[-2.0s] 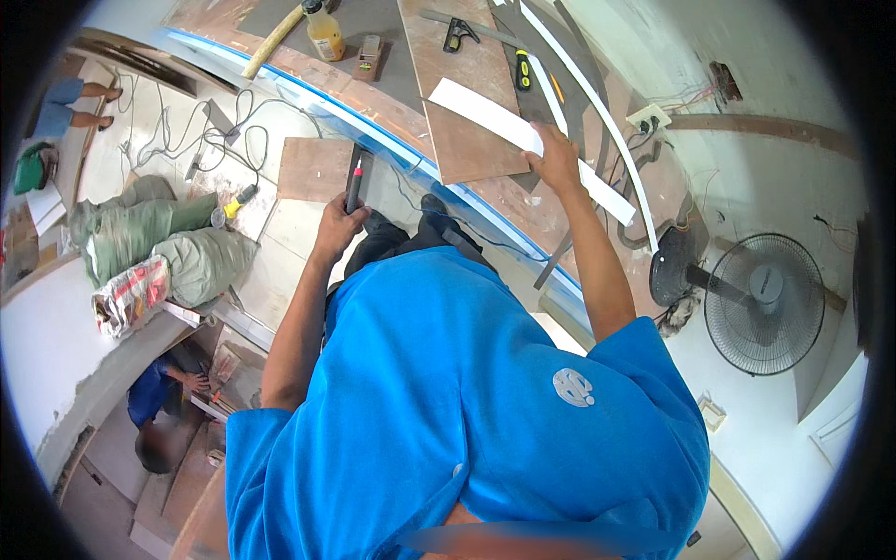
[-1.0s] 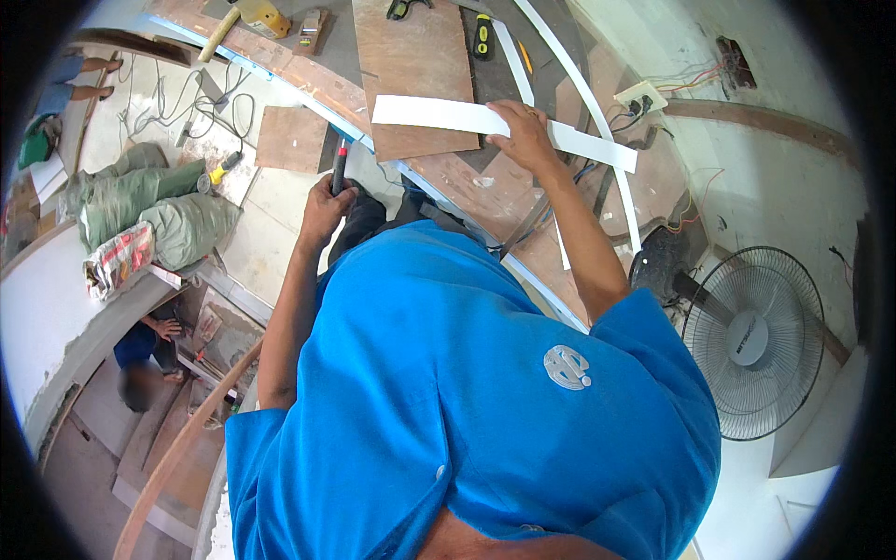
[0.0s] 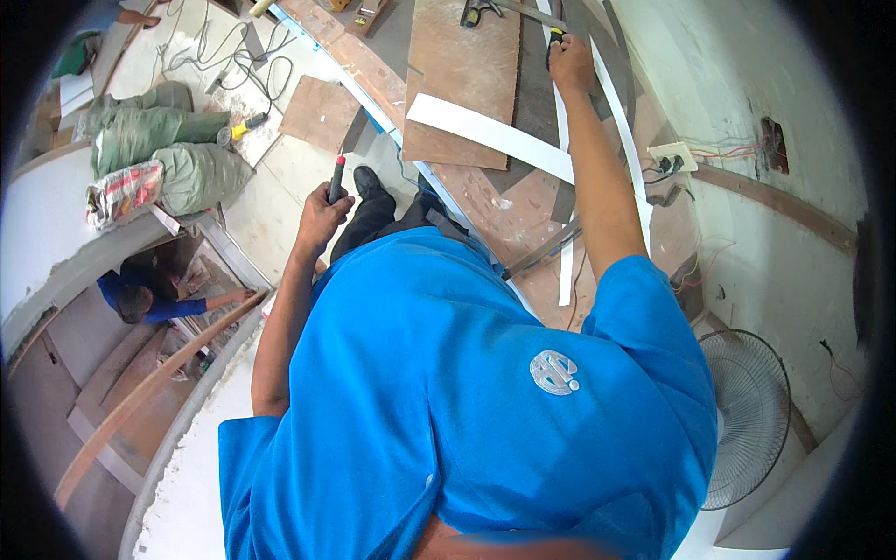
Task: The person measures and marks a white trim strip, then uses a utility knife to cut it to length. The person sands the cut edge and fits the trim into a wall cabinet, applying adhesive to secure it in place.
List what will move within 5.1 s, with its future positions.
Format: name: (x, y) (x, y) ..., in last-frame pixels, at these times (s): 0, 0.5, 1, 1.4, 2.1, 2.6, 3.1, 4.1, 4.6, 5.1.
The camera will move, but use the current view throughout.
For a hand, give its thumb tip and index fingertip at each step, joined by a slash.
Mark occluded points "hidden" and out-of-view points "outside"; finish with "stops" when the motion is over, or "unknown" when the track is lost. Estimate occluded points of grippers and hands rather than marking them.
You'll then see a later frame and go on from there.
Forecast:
red and black utility knife: (336, 178) (343, 179) (307, 215) (309, 178) (370, 177) (351, 196) (380, 202) (385, 194) stops
combination square: (486, 7) (486, 7) (455, 1) outside (408, 196) (374, 185) (404, 183) stops
left hand: (353, 200)/(347, 201) (358, 200)/(352, 201) (327, 230)/(324, 234) (330, 200)/(324, 200) (392, 205)/(389, 193) (377, 216)/(370, 204) (405, 218)/(395, 207) (407, 213)/(399, 205) stops
right hand: (549, 44)/(563, 38) (523, 30)/(532, 14) outside outside (452, 168)/(439, 161) (464, 98)/(473, 86) (441, 145)/(446, 126) (421, 152)/(433, 103) (415, 161)/(432, 99) (419, 159)/(437, 98)

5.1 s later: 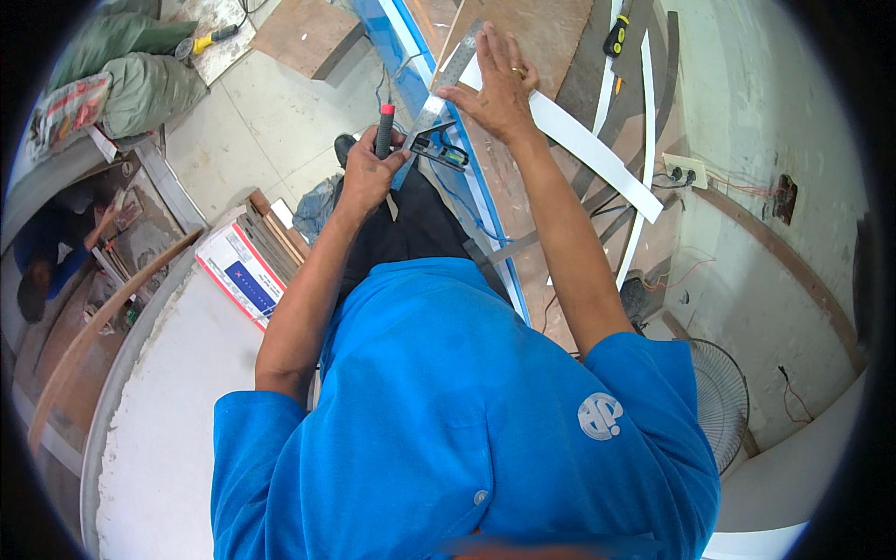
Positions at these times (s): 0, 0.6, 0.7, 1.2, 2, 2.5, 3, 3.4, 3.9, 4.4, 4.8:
red and black utility knife: (385, 127) (383, 129) (383, 127) (384, 128) (384, 128) (387, 126) (399, 110) (404, 117) (413, 116) (408, 112) (407, 111)
combination square: (433, 118) (431, 118) (431, 117) (431, 117) (432, 117) (432, 115) (444, 105) stops
left hand: (408, 153)/(399, 142) (406, 154)/(396, 144) (407, 154)/(397, 144) (409, 154)/(399, 141) (408, 154)/(399, 142) (411, 153)/(401, 140) (422, 141)/(411, 130) (433, 146)/(422, 134) (442, 149)/(432, 128) (438, 146)/(428, 121) (435, 145)/(427, 124)
right hand: (438, 97)/(480, 36) (434, 103)/(477, 34) (433, 104)/(476, 34) (433, 105)/(476, 34) (434, 106)/(476, 34) (435, 103)/(480, 33) (469, 91)/(475, 66) (486, 108)/(485, 77) (503, 124)/(500, 91) stops

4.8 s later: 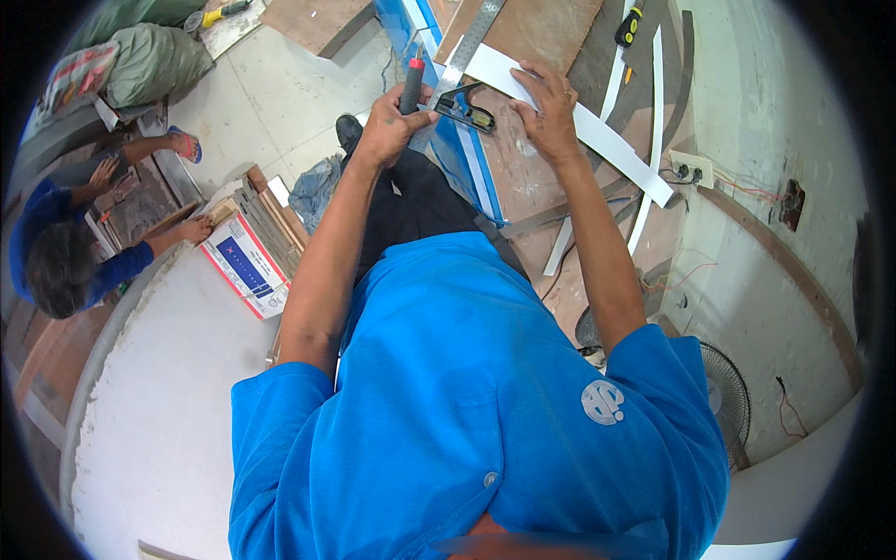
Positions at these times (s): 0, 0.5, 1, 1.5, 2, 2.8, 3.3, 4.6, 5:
red and black utility knife: (412, 83) (413, 81) (415, 81) (415, 81) (415, 81) (416, 81) (415, 82) (413, 83) (445, 64)
left hand: (437, 118)/(431, 97) (436, 117)/(430, 95) (438, 117)/(433, 92) (436, 118)/(433, 94) (438, 118)/(434, 94) (437, 118)/(433, 96) (436, 118)/(433, 94) (421, 103)/(395, 72) (446, 87)/(436, 53)
right hand: (514, 105)/(513, 73) (487, 69)/(496, 32) (485, 74)/(490, 42) (463, 73)/(495, 18) (456, 71)/(490, 16) (452, 82)/(489, 17) (458, 81)/(490, 12) (469, 64)/outside (469, 60)/outside

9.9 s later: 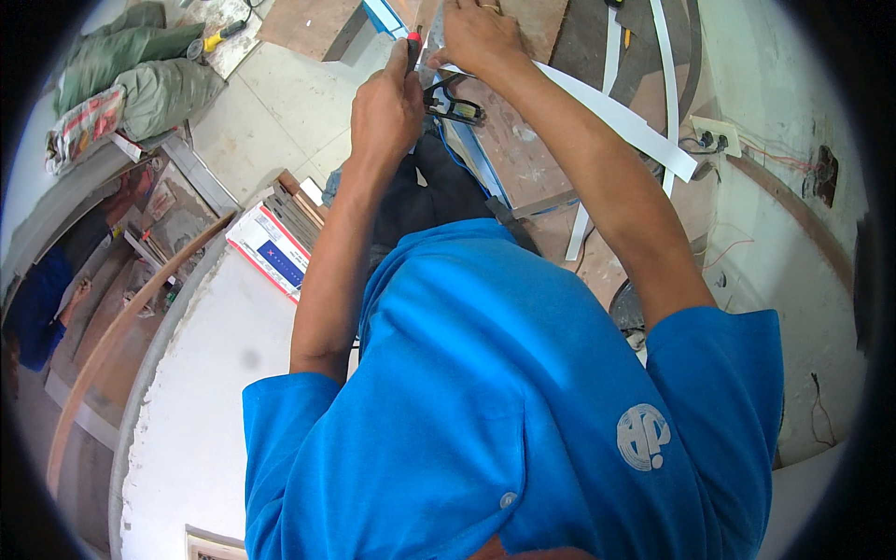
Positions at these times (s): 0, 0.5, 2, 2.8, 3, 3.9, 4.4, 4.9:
red and black utility knife: (412, 53) (407, 73) (407, 76) (349, 88) (359, 100) (394, 79) (381, 96) (367, 102)
combination square: (434, 70) (431, 74) (429, 74) (426, 74) (420, 78) (426, 80) (417, 85) (414, 87)
left hand: (413, 79)/(403, 46) (413, 96)/(403, 63) (416, 101)/(410, 65) (370, 109)/(356, 68) (384, 113)/(371, 76) (421, 95)/(409, 59) (422, 116)/(397, 87) (418, 115)/(392, 87)

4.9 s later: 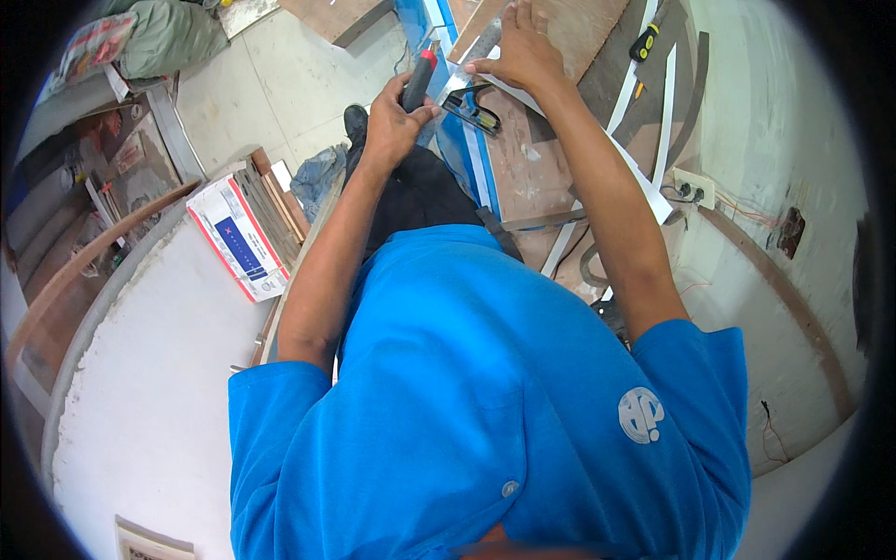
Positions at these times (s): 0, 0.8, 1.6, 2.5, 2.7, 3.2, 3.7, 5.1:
wide white trim strip: (589, 123) (591, 122) (597, 144) (665, 131) (644, 116) (575, 126) (571, 122) (556, 141)
red and black utility knife: (417, 80) (418, 77) (446, 15) (598, 27) (589, 27) stops
combination square: (459, 81) (459, 81) (500, 30) (628, 29) (611, 41) stops
small wooden hand plane: hidden hidden outside outside outside outside outside (416, 82)
left hand: (438, 111)/(420, 78) (437, 111)/(422, 78) (434, 64)/(427, 35) (565, 42)/(561, 22) outside outside outside (408, 83)/(425, 79)
right hand: (480, 68)/(516, 7) (480, 67)/(517, 7) (556, 134)/(567, 90) (632, 130)/(658, 88) (604, 114)/(622, 68) (518, 118)/(525, 70) (520, 108)/(569, 77) (477, 134)/(480, 109)

